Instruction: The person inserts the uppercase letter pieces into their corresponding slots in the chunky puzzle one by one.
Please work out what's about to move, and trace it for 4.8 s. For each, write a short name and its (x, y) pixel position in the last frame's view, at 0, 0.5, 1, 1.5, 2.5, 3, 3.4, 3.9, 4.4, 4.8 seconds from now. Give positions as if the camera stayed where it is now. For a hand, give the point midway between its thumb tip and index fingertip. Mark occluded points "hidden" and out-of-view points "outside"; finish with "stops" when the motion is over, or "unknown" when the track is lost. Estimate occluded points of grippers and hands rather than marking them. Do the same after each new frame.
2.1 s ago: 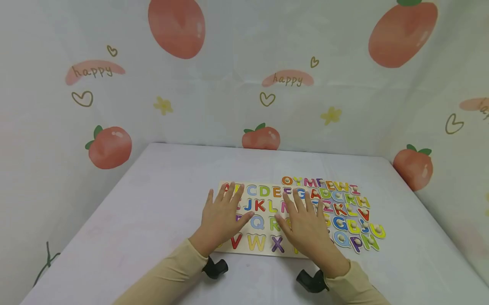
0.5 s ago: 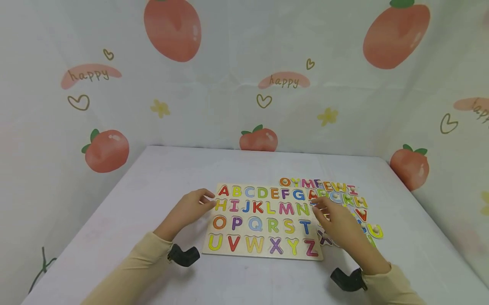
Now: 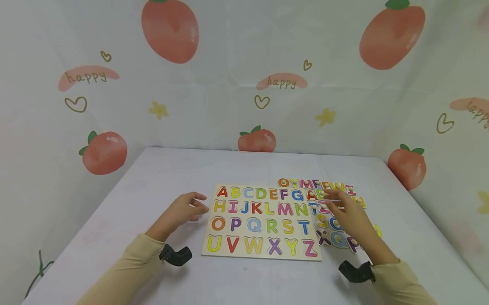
red letter A piece: (312, 196) (312, 196) (312, 196) (312, 196) (311, 196) (311, 195) (311, 196) (310, 190) (283, 180) (254, 176)
right hand: (323, 197) (322, 190) (317, 188) (314, 189) (311, 196) (310, 197) (311, 197) (310, 191) (284, 178) (252, 177)

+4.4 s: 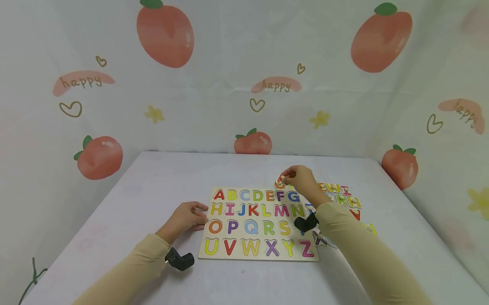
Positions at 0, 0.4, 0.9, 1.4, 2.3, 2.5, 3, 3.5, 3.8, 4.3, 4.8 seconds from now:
red letter A piece: (279, 181) (250, 178) (221, 191) (217, 195) stops
right hand: (280, 179) (248, 179) (221, 190) (215, 195) (215, 195) (216, 195) (216, 195) (217, 193) (224, 187) (257, 179) (300, 177)

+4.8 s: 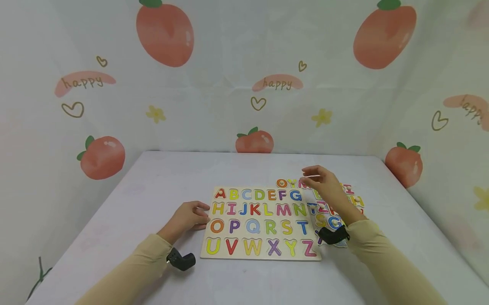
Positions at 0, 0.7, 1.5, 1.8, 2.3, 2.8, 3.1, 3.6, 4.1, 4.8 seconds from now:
yellow letter B piece: (348, 226) (348, 226) (348, 226) (348, 226) (347, 225) (348, 220) (341, 211) (307, 193) (266, 184) (235, 190)
right hand: (302, 176) (359, 191) (350, 220) (348, 225) (347, 228) (348, 225) (339, 214) (307, 194) (264, 186) (234, 191)

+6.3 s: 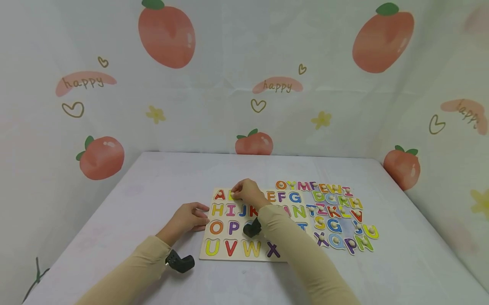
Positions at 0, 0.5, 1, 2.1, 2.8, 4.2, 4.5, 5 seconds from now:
light blue letter C piece: (332, 199) (332, 199) (332, 199) (332, 199) (332, 199) (304, 186) (284, 184) (257, 187)
right hand: (229, 196) (234, 189) (271, 178) (334, 191) (331, 197) (302, 186) (282, 185) (255, 188)

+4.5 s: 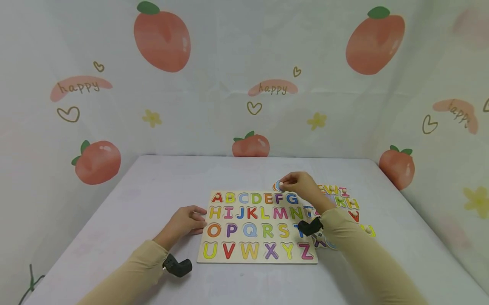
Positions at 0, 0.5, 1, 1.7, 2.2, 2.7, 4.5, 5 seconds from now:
light blue letter C piece: (280, 185) (254, 188) (243, 196) stops
right hand: (279, 186) (252, 190) (241, 196) (240, 198) (240, 198) (262, 188) (315, 197) (314, 195)

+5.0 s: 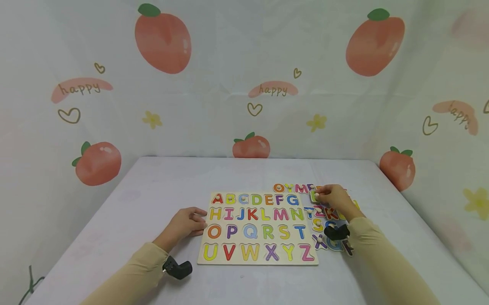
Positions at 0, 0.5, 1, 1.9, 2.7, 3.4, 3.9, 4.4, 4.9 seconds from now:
green letter D piece: (315, 196) (294, 188) (265, 192) (255, 199) stops
right hand: (315, 196) (294, 188) (263, 192) (253, 199) (253, 200) (266, 190) (297, 183) (321, 187) (326, 184)

